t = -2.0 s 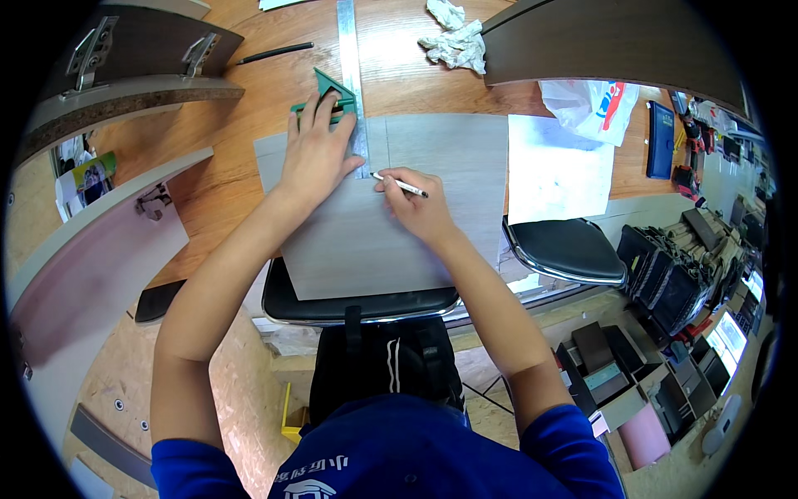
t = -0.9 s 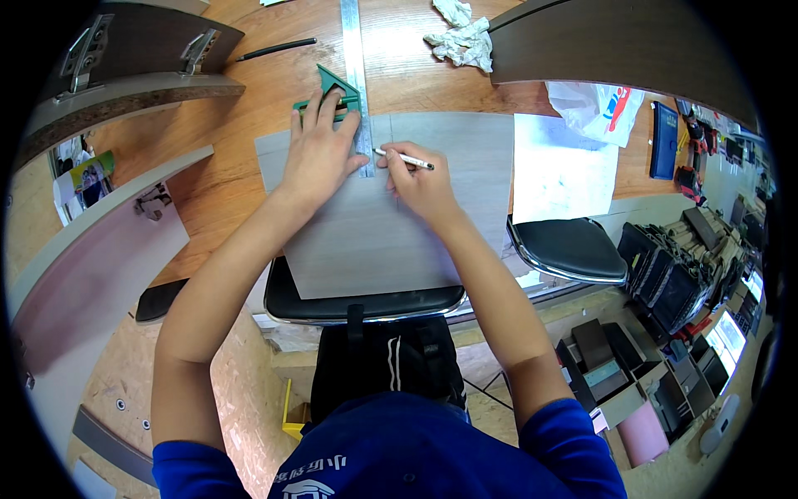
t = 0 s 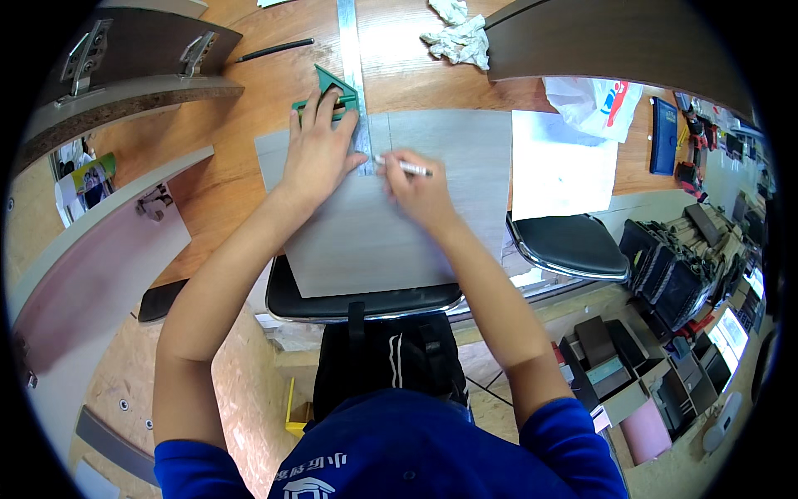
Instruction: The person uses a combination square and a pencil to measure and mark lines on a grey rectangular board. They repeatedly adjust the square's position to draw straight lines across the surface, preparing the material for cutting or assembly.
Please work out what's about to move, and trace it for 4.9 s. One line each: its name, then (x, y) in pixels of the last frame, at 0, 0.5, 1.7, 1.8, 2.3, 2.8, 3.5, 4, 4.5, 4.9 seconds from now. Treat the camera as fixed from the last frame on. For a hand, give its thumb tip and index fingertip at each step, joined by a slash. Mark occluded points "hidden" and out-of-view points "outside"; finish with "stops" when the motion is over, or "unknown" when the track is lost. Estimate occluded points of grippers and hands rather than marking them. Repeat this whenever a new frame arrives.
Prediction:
green combination square with steel ruler: (353, 94) (353, 93) (352, 95) (348, 90) (327, 88) (268, 343) (235, 400) (265, 378) (240, 359) (316, 339)
white pencil with black end: (405, 166) (402, 140) (427, 217) (454, 214) (420, 188) (435, 188) (250, 396) (295, 386) (348, 372) (392, 357)
left hand: (358, 155)/(352, 115) (358, 155)/(352, 114) (357, 158)/(351, 117) (355, 159)/(348, 116) (308, 116)/(311, 107) (280, 355)/(262, 359) (250, 406)/(243, 393) (267, 407)/(254, 396) (238, 369)/(249, 353) (283, 346)/(295, 332)
right hand: (389, 161)/(382, 162) (384, 137)/(377, 133) (416, 206)/(411, 199) (441, 208)/(441, 191) (413, 198)/(415, 174) (424, 198)/(425, 176) (245, 414)/(228, 386) (293, 375)/(288, 356) (257, 382)/(245, 357) (353, 349)/(334, 323)

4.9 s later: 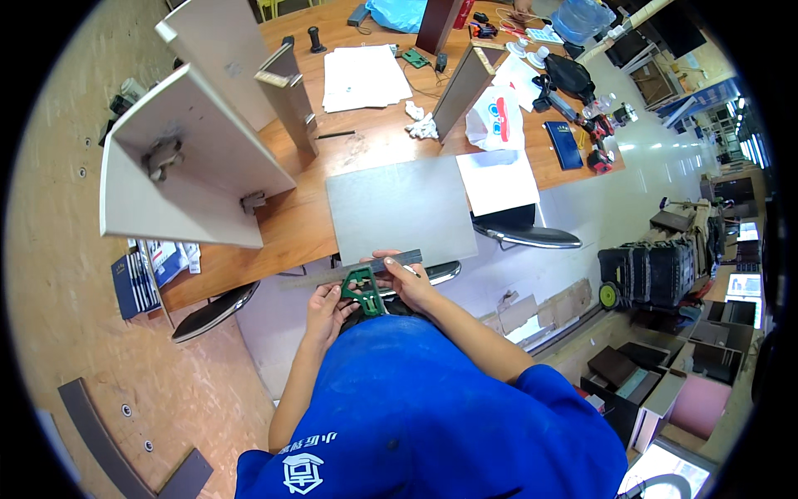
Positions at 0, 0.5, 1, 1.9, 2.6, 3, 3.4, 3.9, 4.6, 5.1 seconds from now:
green combination square with steel ruler: (360, 271) (348, 278) (302, 390) (154, 434) (152, 436) (153, 436) (146, 419) (265, 347) (366, 247) (358, 255)
white pencil with black end: (411, 269) (426, 223) (306, 275) hidden hidden hidden hidden (317, 343) (397, 255) (380, 263)
left hand: (335, 285)/(343, 281) (330, 293)/(336, 288) (294, 406)/(297, 400) (163, 453)/(162, 450) (161, 454)/(160, 451) (163, 455)/(162, 451) (158, 443)/(156, 439) (246, 360)/(255, 351) (289, 291)/(298, 281) (317, 298)/(319, 310)
right hand: (386, 258)/(373, 253) (409, 222)/(404, 227) (293, 272)/(292, 275) (340, 301)/(340, 302) (326, 301)/(326, 300) (332, 299)/(332, 300) (335, 304)/(338, 303) (302, 356)/(302, 342) (372, 261)/(368, 255) (357, 275)/(356, 264)

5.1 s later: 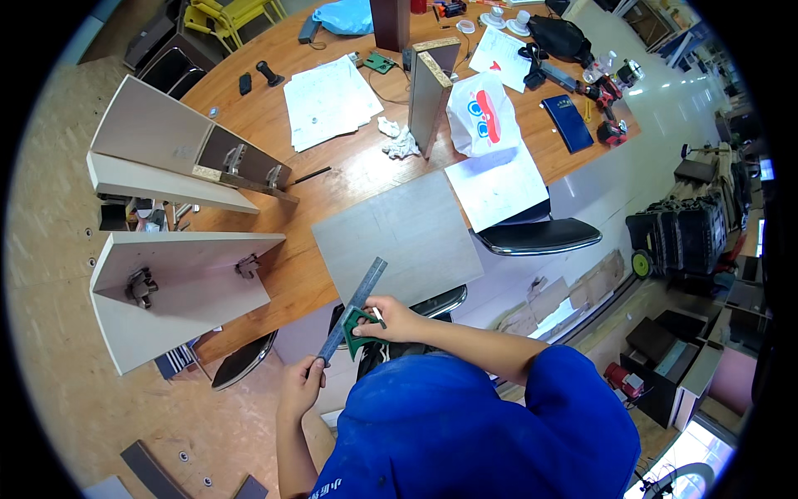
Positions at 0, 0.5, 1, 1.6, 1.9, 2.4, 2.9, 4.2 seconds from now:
green combination square with steel ruler: (354, 311) (333, 347) (311, 363) (326, 365) (350, 344) (382, 330) (369, 332) (291, 353)
white pencil with black end: (378, 316) (353, 351) (333, 374) (363, 350) (379, 338) (406, 326) (397, 333) (318, 366)
left hand: (321, 360)/(327, 369) (302, 388)/(309, 396) (279, 395)/(283, 398) (300, 393)/(304, 391) (332, 380)/(336, 378) (374, 368)/(369, 361) (360, 367)/(360, 359) (272, 384)/(277, 377)
right hand: (356, 333)/(355, 319) (332, 368)/(340, 359) (309, 380)/(311, 379) (341, 358)/(345, 357) (359, 351)/(365, 348) (393, 345)/(393, 344) (381, 349)/(383, 348) (301, 372)/(302, 369)

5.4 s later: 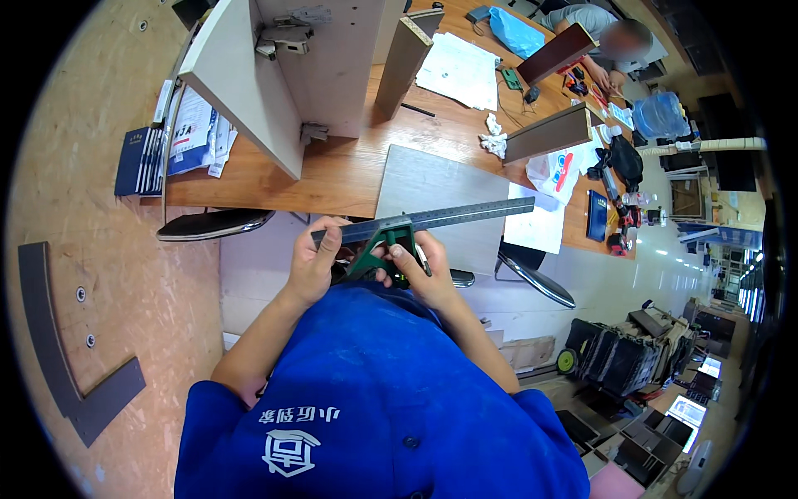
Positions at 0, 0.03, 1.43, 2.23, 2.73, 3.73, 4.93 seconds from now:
green combination square with steel ruler: (411, 225) (410, 223) (374, 244) (482, 240) (520, 257) (534, 263) (542, 257)
white pencil with black end: (421, 256) (420, 256) (369, 276) (476, 269) (525, 279) (537, 288) (542, 283)
left hand: (332, 228)/(350, 236) (330, 228)/(348, 235) (308, 253)/(301, 252) (431, 245)/(409, 246) (486, 264)/(473, 267) (504, 266)/(489, 270) (507, 257)/(497, 259)
right hand: (392, 247)/(384, 245) (391, 247)/(382, 245) (343, 268)/(339, 261) (462, 263)/(451, 258) (513, 277)/(501, 265) (527, 280)/(512, 273) (534, 275)/(517, 269)

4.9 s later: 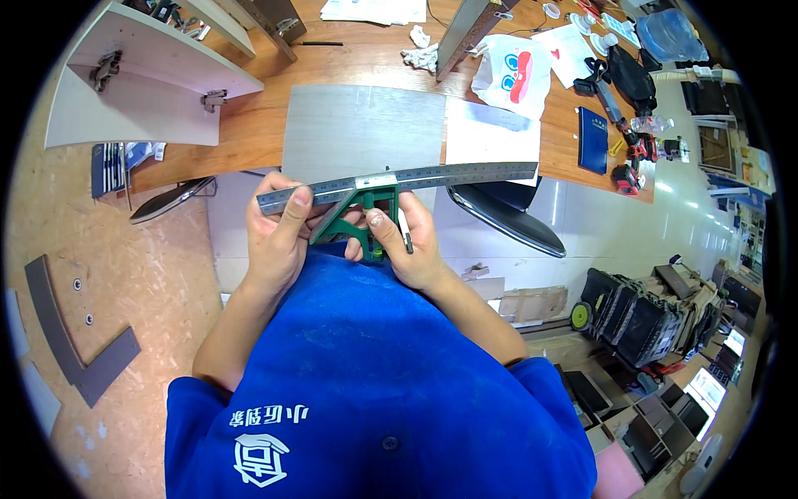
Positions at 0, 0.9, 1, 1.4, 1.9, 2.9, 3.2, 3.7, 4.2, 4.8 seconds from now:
green combination square with steel ruler: (393, 183) (384, 186) (386, 182) (359, 172) (261, 164) (270, 161) (280, 159) (286, 167) (281, 169) (274, 174)
white pencil with black end: (403, 225) (406, 221) (413, 217) (382, 206) (268, 200) (299, 182) (311, 184) (309, 194) (302, 197) (299, 193)
left hand: (299, 192)/(300, 195) (316, 188)/(312, 194) (324, 183)/(322, 191) (298, 184)/(303, 195) (201, 185)/(217, 186) (198, 170)/(226, 159) (223, 193)/(248, 179) (240, 188)/(257, 184) (243, 187)/(267, 180) (238, 187)/(263, 181)
right hand: (373, 213)/(359, 205) (374, 210)/(362, 210) (380, 203)/(370, 201) (355, 198)/(350, 195) (242, 200)/(242, 201) (275, 154)/(266, 157) (288, 156)/(275, 160) (282, 166)/(271, 176) (274, 172)/(264, 180) (266, 174)/(265, 181)

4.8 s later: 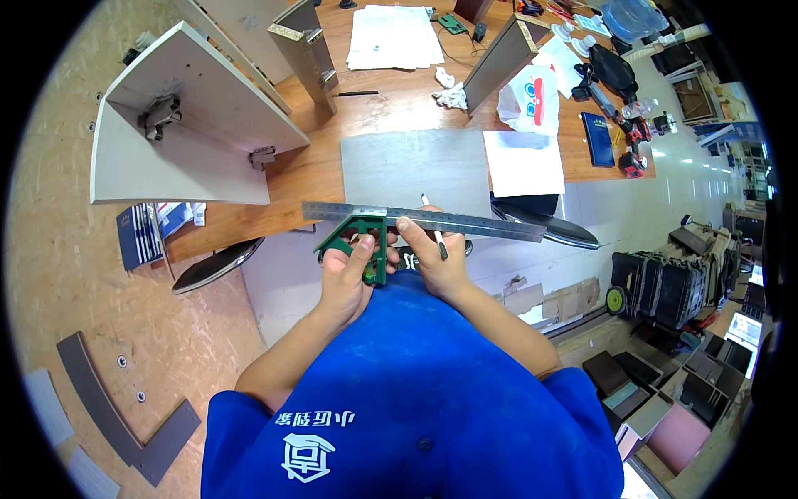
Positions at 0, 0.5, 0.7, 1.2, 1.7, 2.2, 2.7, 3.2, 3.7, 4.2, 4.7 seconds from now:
green combination square with steel ruler: (403, 220) (399, 219) (399, 217) (401, 217) (400, 219) (398, 221) (397, 220) (375, 227) (329, 243) (303, 243) (250, 315)
white pencil with black end: (436, 233) (435, 231) (436, 231) (436, 232) (434, 232) (435, 235) (430, 233) (409, 236) (357, 249) (348, 255) (263, 298)
left hand: (367, 236)/(384, 229) (363, 234)/(379, 228) (350, 229)/(376, 227) (364, 233)/(382, 228) (358, 235)/(375, 230) (355, 236)/(371, 230) (352, 236)/(369, 231) (330, 244)/(342, 241) (292, 262)/(306, 257) (285, 266)/(293, 259) (249, 345)/(251, 335)
right hand: (401, 220)/(395, 227) (399, 222)/(396, 223) (399, 219)/(396, 221) (401, 218)/(399, 223) (399, 221)/(397, 224) (398, 221)/(398, 228) (395, 226)/(395, 229) (385, 222)/(375, 234) (329, 239)/(326, 253) (320, 238)/(316, 241) (247, 311)/(252, 314)

